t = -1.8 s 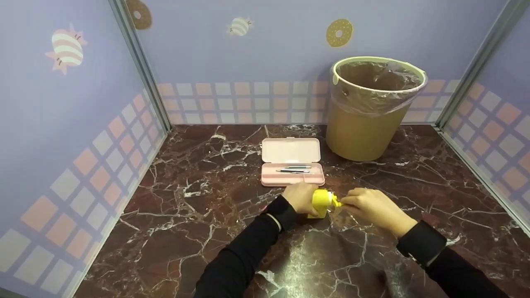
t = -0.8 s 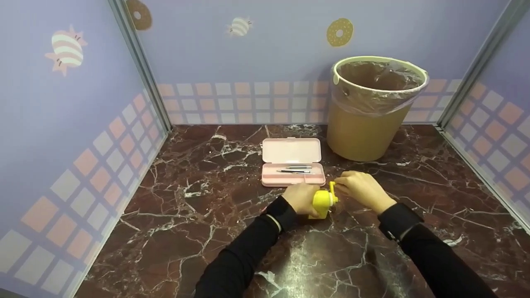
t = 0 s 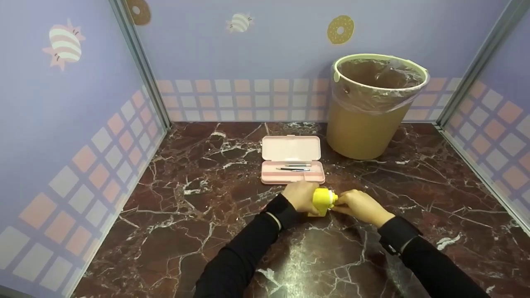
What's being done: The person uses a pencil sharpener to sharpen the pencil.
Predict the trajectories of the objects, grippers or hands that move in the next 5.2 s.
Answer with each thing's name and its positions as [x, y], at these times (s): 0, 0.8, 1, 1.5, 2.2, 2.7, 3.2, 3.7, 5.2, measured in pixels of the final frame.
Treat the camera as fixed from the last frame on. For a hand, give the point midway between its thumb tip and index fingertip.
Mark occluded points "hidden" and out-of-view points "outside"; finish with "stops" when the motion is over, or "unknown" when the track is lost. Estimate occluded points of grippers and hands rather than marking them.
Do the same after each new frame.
left hand: [313, 201] [314, 201] [314, 201] [316, 202] [309, 192] [291, 193] [286, 193] [285, 193] [281, 193]
right hand: [332, 207] [331, 202] [327, 196] [319, 196] stops

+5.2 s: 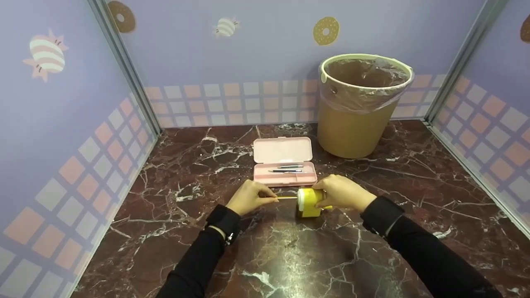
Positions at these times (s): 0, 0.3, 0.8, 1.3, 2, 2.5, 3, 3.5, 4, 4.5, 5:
wooden pencil: [291, 198] [291, 198] [291, 198] [290, 198] [279, 196] [271, 194] [282, 178] [287, 164] [296, 163] [298, 162] [302, 163]
left hand: [274, 196] [273, 196] [272, 196] [271, 196] [263, 196] [255, 195] [270, 186] [279, 177] [289, 177] [291, 176] [293, 178]
right hand: [314, 199] [314, 198] [314, 199] [314, 198] [315, 199] [314, 198] [314, 198] [313, 198] [311, 196] [299, 175] [296, 170]

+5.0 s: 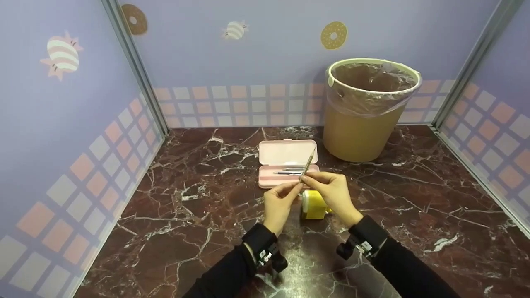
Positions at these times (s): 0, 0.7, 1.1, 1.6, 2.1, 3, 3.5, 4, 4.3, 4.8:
wooden pencil: [307, 166] [300, 176] [295, 186] [297, 187] [301, 187] [309, 169] [303, 168] [295, 167] stops
left hand: [298, 180] [293, 178] [295, 183] [295, 185] [287, 186] [263, 176] stops
right hand: [301, 172] [301, 177] [305, 181] [302, 184] [310, 183] [319, 168] [314, 166] [303, 166] stops

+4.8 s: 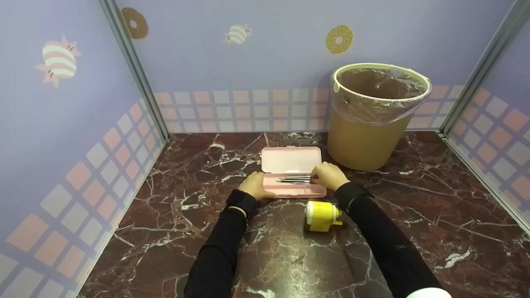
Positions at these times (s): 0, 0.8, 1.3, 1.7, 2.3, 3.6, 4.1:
yellow hand-crank pencil sharpener: [320, 215] [320, 215] [320, 215] [320, 215] [320, 214] [312, 207] [311, 207]
left hand: [268, 185] [269, 184] [270, 185] [268, 184] [271, 184] [306, 211] [305, 211]
right hand: [309, 177] [309, 178] [315, 177] [320, 191] [320, 208] [313, 200] [309, 201]

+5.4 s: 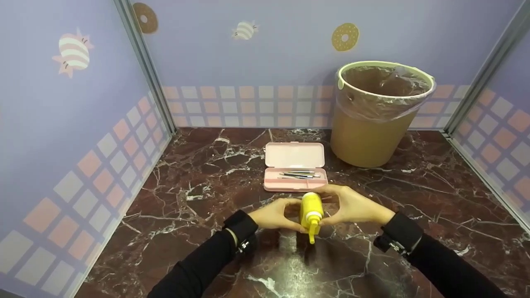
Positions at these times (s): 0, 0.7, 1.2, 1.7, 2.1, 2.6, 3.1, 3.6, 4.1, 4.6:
yellow hand-crank pencil sharpener: [311, 212] [310, 200] [307, 198] [303, 202] [302, 218] stops
left hand: [305, 215] [306, 211] [302, 204] [299, 209] [295, 222] stops
right hand: [312, 205] [309, 194] [306, 192] [305, 198] [307, 220] stops

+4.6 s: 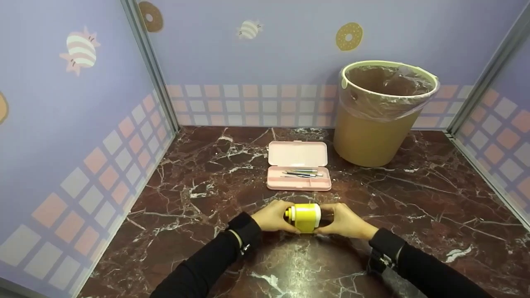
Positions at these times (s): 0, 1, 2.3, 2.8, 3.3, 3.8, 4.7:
translucent yellow shavings drawer: [316, 225] [337, 224] [418, 80] [412, 79] [398, 88] [389, 82] [408, 80]
right hand: [309, 220] [340, 221] [418, 78] [413, 79] [403, 77] [392, 82] [407, 74]

